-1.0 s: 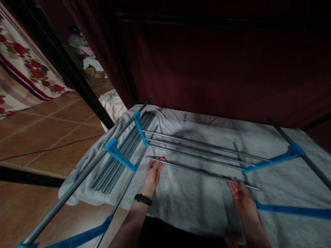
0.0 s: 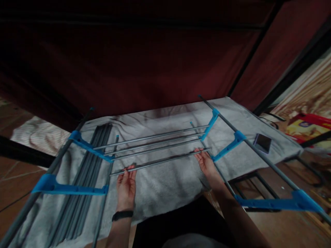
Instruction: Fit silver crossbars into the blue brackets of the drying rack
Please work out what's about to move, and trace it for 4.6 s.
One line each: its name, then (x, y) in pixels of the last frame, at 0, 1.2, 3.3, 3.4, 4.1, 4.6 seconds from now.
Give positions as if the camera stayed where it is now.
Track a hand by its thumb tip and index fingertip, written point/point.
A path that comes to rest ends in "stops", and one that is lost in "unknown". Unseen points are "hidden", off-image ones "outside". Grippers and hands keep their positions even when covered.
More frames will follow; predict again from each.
silver metal crossbar: (165, 160) (162, 162) (159, 163) (159, 163) (169, 159) (169, 159)
left hand: (127, 170)/(126, 173) (127, 169)/(128, 170) (144, 166)/(144, 168) (144, 166)/(145, 168) (153, 167)/(151, 160) (152, 169)/(151, 159)

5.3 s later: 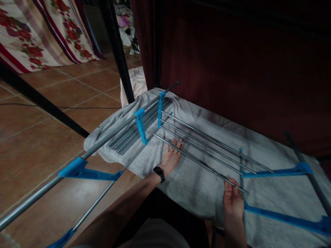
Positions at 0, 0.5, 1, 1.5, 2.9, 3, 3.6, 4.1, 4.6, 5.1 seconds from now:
left hand: (180, 155)/(187, 147) (175, 153)/(181, 145) (166, 145)/(165, 140) (160, 140)/(160, 140) (163, 142)/(162, 143) stops

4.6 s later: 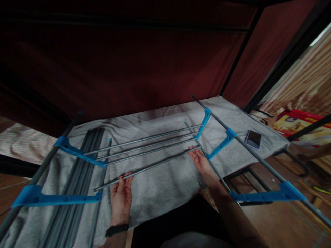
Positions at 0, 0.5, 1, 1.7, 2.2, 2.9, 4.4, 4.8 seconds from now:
silver metal crossbar: (156, 165) (156, 165) (156, 164) (155, 166) (162, 165) (161, 165) (149, 161) (117, 154)
left hand: (123, 178)/(122, 179) (121, 178)/(122, 181) (123, 177)/(122, 180) (124, 177)/(123, 179) (119, 181)/(123, 179) (117, 182)/(123, 180) (130, 166)/(130, 164) (149, 162)/(150, 157)
right hand: (196, 151)/(197, 151) (196, 150)/(198, 152) (196, 150)/(197, 151) (196, 151)/(197, 151) (198, 152)/(199, 149) (197, 152)/(198, 150) (193, 150)/(196, 150) (168, 166)/(168, 169)

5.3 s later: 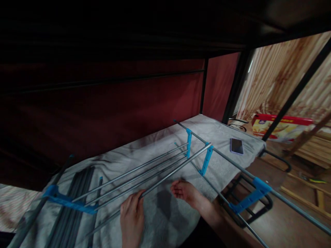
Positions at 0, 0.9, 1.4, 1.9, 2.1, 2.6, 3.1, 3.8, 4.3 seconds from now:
silver metal crossbar: (155, 185) (156, 191) (154, 193) (163, 190) (164, 190) (163, 188) (162, 191) (162, 190) (158, 193)
left hand: (142, 198)/(145, 192) (134, 213)/(139, 206) (111, 225)/(112, 220) (110, 228)/(101, 230) (111, 226)/(101, 235) (116, 219)/(114, 224) (111, 223)/(113, 223) stops
right hand: (175, 186)/(174, 186) (184, 170)/(185, 170) (188, 168)/(188, 170) (190, 171)/(190, 171) stops

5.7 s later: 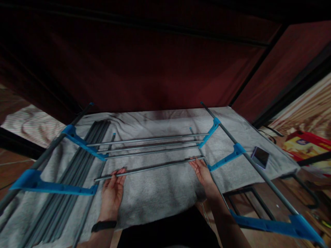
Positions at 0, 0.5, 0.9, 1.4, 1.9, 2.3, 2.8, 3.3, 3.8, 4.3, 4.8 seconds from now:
left hand: (116, 173)/(117, 172) (115, 172)/(117, 173) (115, 173)/(117, 174) (117, 172)/(117, 175) (141, 175)/(141, 178) (205, 220)/(215, 211) (206, 241)/(221, 229) outside outside outside outside
right hand: (196, 160)/(198, 161) (197, 160)/(198, 160) (197, 159)/(198, 162) (193, 157)/(194, 157) (191, 155)/(193, 156) (191, 155)/(194, 156) (191, 154)/(192, 156) (192, 155)/(193, 156) (191, 156)/(193, 156) stops

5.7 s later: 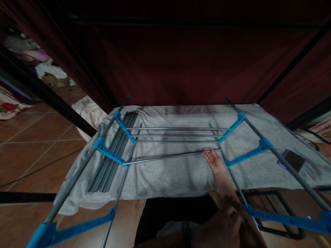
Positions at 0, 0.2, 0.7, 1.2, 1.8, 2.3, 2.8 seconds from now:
silver metal crossbar: (173, 156) (173, 156) (174, 153) (174, 151) (174, 152) (178, 154) (180, 152)
left hand: (239, 235)/(246, 232) (243, 241)/(252, 244) outside/(253, 246) outside unknown

